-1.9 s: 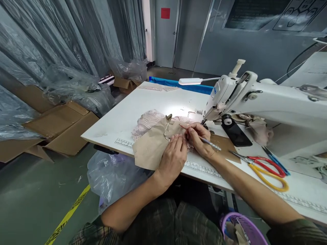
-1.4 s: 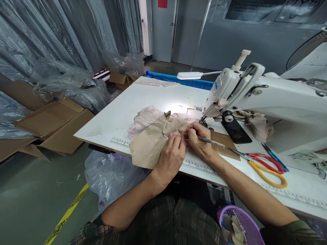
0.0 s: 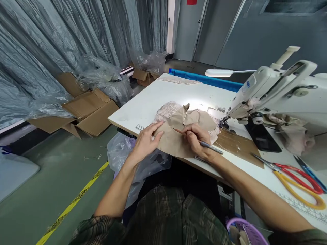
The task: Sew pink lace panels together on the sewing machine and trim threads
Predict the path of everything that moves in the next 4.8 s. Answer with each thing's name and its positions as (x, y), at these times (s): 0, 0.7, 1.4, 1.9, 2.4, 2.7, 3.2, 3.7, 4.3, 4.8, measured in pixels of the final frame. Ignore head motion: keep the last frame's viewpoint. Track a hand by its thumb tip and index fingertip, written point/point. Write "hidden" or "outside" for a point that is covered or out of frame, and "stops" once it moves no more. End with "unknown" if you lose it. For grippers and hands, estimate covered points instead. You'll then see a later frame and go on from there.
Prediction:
slim pink and silver pen: (200, 142) (200, 142) (198, 142) (202, 142) (313, 184) outside (324, 189) (325, 193) stops
stack of beige lining panels: (179, 133) (179, 132) (179, 132) (179, 132) (180, 138) (179, 130) (175, 98) (200, 105) (194, 116) (200, 99)
stack of scalloped pink lace panels: (168, 111) (168, 111) (168, 111) (168, 111) (202, 135) (199, 128) (161, 105) (190, 85) (191, 127) (200, 119)
thin cream tie strip: (184, 117) (185, 118) (185, 118) (185, 118) (183, 114) (183, 112) (186, 112) (192, 112) (199, 106) (201, 103)
left hand: (163, 132)/(164, 123) (161, 132)/(165, 123) (161, 132)/(164, 123) (162, 132)/(165, 124) (186, 130)/(196, 110) (185, 126)/(182, 110) (168, 92)/(161, 91) (188, 123)/(187, 105) (196, 105)/(195, 108) (207, 103)/(198, 107)
right hand: (187, 133)/(181, 135) (186, 133)/(182, 138) (190, 133)/(185, 137) (191, 133)/(188, 139) (292, 168)/(294, 165) outside (316, 198)/(316, 175) (191, 121)/(183, 112) (200, 104)/(194, 108) (198, 109)/(198, 101)

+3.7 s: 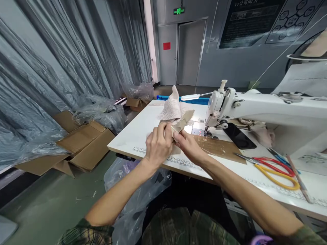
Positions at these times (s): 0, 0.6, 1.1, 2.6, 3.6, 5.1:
stack of beige lining panels: (181, 122) (180, 131) (183, 118) (161, 144) (161, 133) (171, 130)
stack of scalloped pink lace panels: (171, 110) (180, 141) (186, 133) (148, 142) (164, 137) (170, 142)
thin cream tie strip: (175, 129) (182, 123) (183, 121) (155, 129) (156, 132) (178, 136)
left hand: (175, 137)/(171, 125) (179, 123)/(180, 125) (185, 120)/(181, 124) (151, 132)/(153, 127) (156, 132)/(151, 135) (159, 125)/(160, 125)
right hand: (174, 135)/(169, 130) (180, 122)/(178, 126) (181, 125)/(181, 119) (166, 141)/(169, 133) (148, 147)/(161, 132) (190, 133)/(185, 129)

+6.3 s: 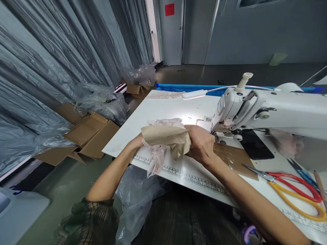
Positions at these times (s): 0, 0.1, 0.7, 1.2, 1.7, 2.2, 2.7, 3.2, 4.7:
stack of beige lining panels: (169, 137) (177, 125) hidden hidden hidden hidden hidden (165, 137) (134, 92)
stack of scalloped pink lace panels: (158, 151) (158, 137) (157, 133) (165, 139) (156, 138) (158, 137) (163, 136) (162, 126) (205, 173)
right hand: (182, 135)/(182, 129) (187, 130)/(188, 126) (159, 127)/(161, 128) (177, 131)/(177, 120) (166, 138)/(168, 129) (172, 145)/(167, 138) (171, 146)/(172, 137) (169, 123)/(169, 125) (173, 119)/(173, 122)

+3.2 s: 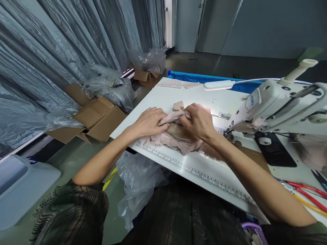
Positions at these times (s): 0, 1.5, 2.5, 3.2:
stack of beige lining panels: (176, 131) (151, 76) (151, 130) (153, 223)
stack of scalloped pink lace panels: (173, 118) (215, 173) stops
left hand: (169, 126)/(166, 124) (133, 77)/(135, 80) (131, 128)/(126, 115) (146, 195)/(144, 195)

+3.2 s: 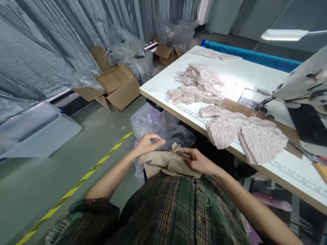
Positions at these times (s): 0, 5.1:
clear plastic bag: (158, 128) (137, 116)
right hand: (180, 163)/(172, 156) (159, 142)/(147, 139)

